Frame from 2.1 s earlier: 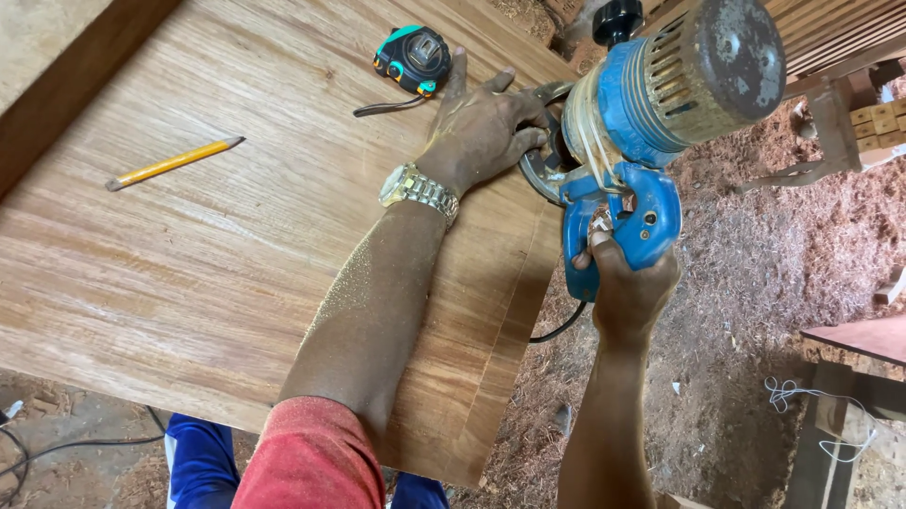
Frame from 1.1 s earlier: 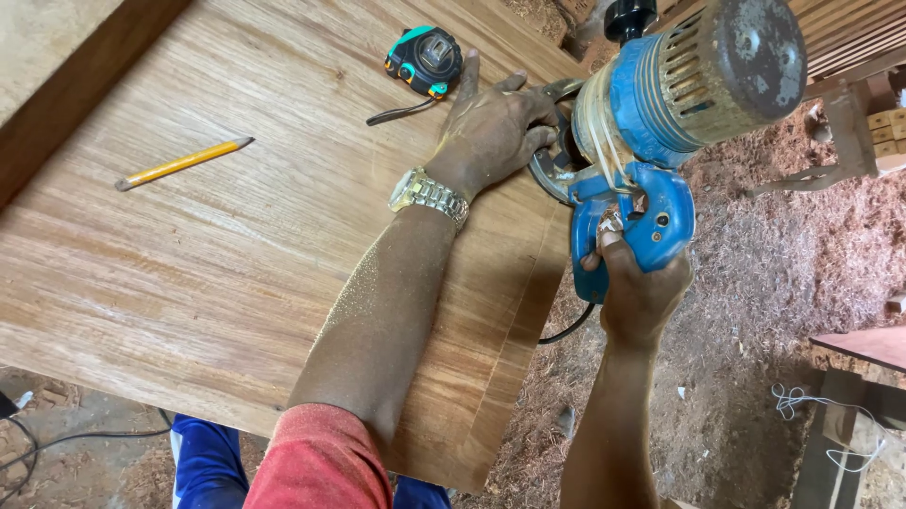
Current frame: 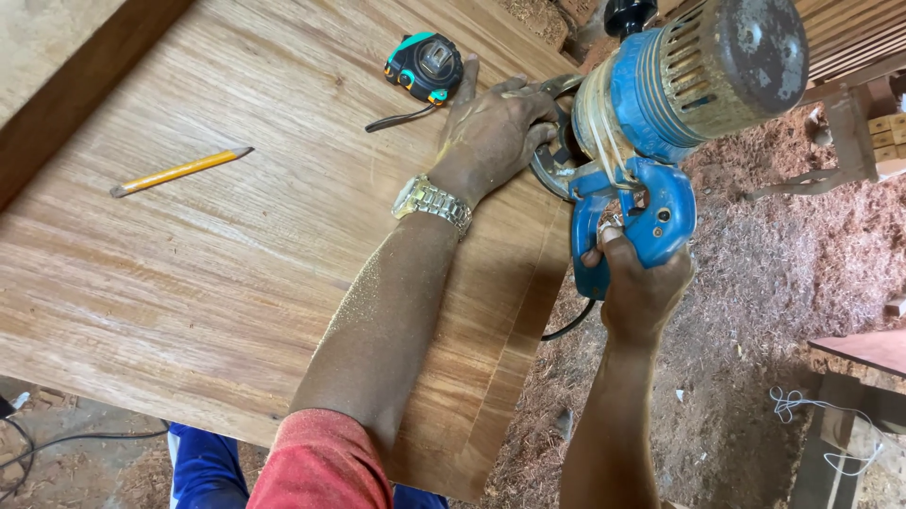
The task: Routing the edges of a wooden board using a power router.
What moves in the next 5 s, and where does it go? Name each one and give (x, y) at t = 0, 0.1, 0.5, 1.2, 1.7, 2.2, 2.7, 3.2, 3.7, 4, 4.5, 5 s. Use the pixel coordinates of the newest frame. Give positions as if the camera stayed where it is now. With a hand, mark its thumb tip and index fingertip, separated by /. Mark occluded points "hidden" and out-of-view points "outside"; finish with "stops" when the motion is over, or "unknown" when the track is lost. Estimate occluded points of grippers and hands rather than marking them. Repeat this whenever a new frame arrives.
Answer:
right hand: (613, 230)/(614, 221) (611, 227)/(621, 206) (609, 230)/(623, 192) (608, 234)/(608, 224) (607, 239)/(615, 225) (605, 231)/(629, 184) (610, 233)/(609, 222) (608, 231)/(611, 214) (610, 230)/(612, 213) (608, 231)/(615, 205) (606, 233)/(610, 213) (607, 242)/(616, 215)

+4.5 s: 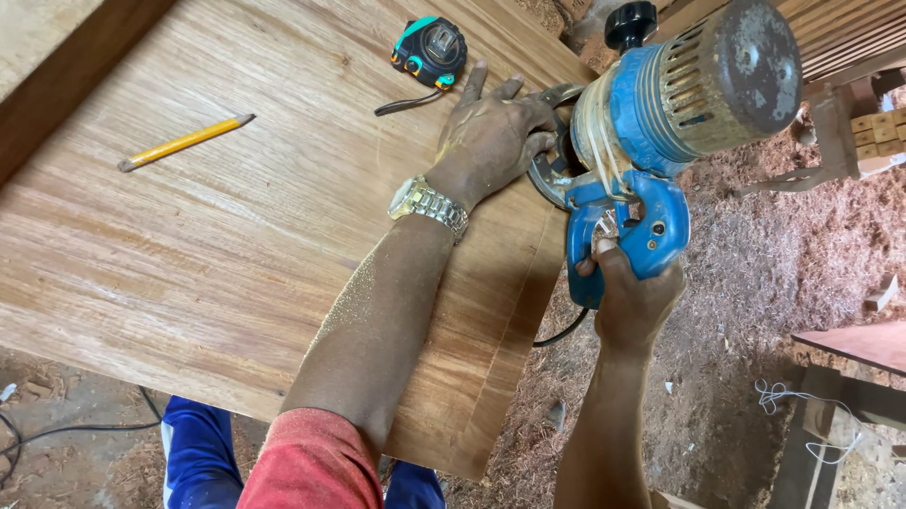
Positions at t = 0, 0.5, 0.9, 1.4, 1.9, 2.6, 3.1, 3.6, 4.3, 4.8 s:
right hand: (608, 237)/(613, 218) (608, 246)/(618, 220) (605, 244)/(621, 224) (609, 244)/(612, 232) (609, 237)/(629, 203) (610, 235)/(630, 204) (605, 237)/(621, 205) (602, 242)/(621, 208) (603, 247)/(618, 224) (602, 245)/(617, 220)

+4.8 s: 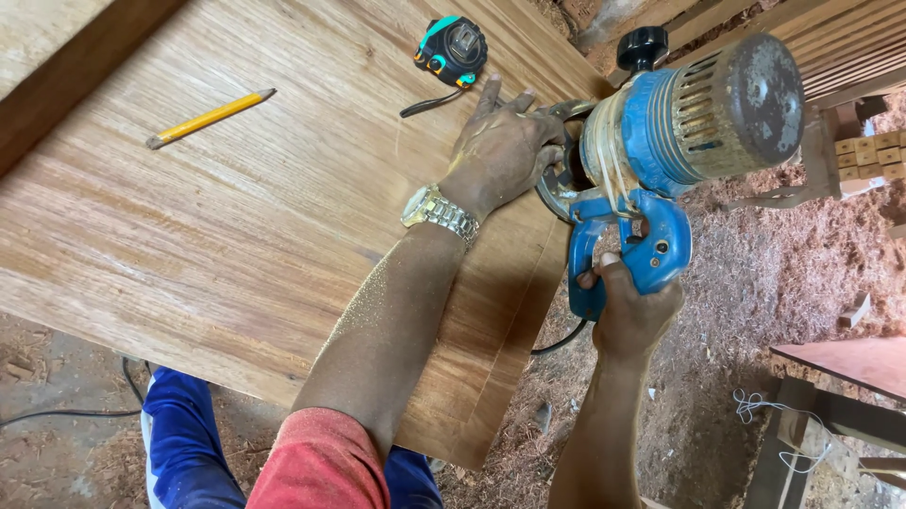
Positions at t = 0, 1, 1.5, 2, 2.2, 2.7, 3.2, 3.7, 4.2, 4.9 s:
right hand: (609, 256)/(626, 233) (611, 244)/(639, 208) (611, 249)/(630, 218) (608, 255)/(627, 224) (609, 255)/(619, 238) (608, 257)/(624, 234) (609, 251)/(627, 220) (610, 249)/(630, 215) (610, 243)/(632, 207) (609, 242)/(629, 216)

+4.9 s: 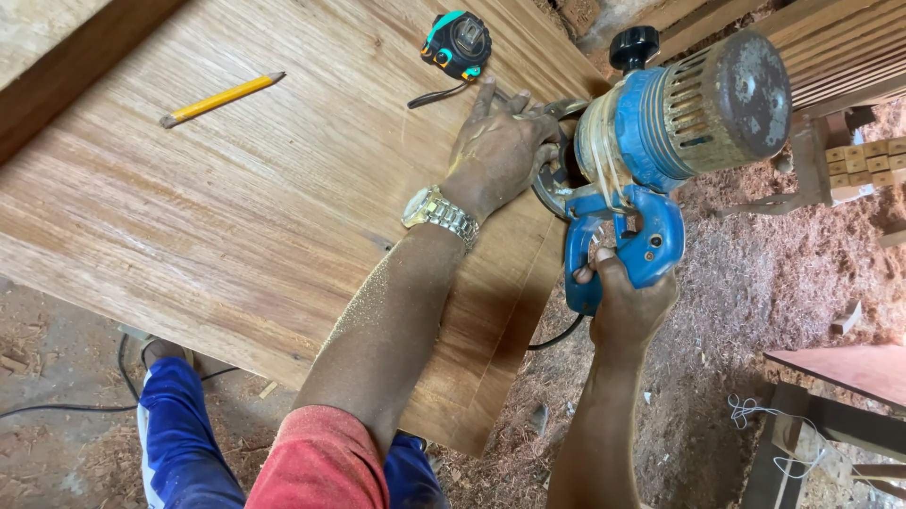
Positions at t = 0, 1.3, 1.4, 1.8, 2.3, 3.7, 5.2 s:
right hand: (604, 251)/(624, 225) (601, 251)/(621, 217) (600, 248)/(619, 216) (600, 245)/(623, 202) (602, 242)/(621, 209) (600, 252)/(623, 206) (602, 241)/(627, 195)

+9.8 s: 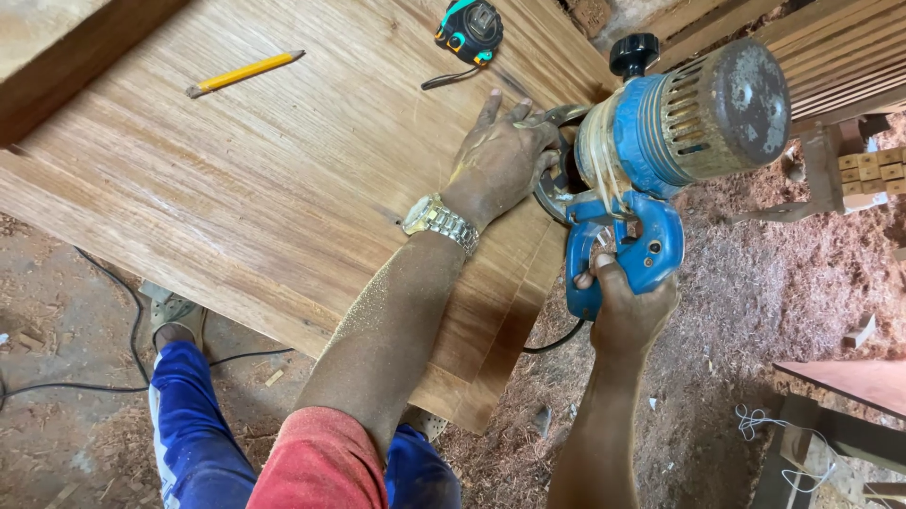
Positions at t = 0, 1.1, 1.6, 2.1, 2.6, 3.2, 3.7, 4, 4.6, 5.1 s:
right hand: (602, 252)/(630, 208) (603, 259)/(626, 222) (603, 253)/(631, 208) (602, 259)/(626, 220) (599, 261)/(618, 233) (601, 257)/(626, 213) stops

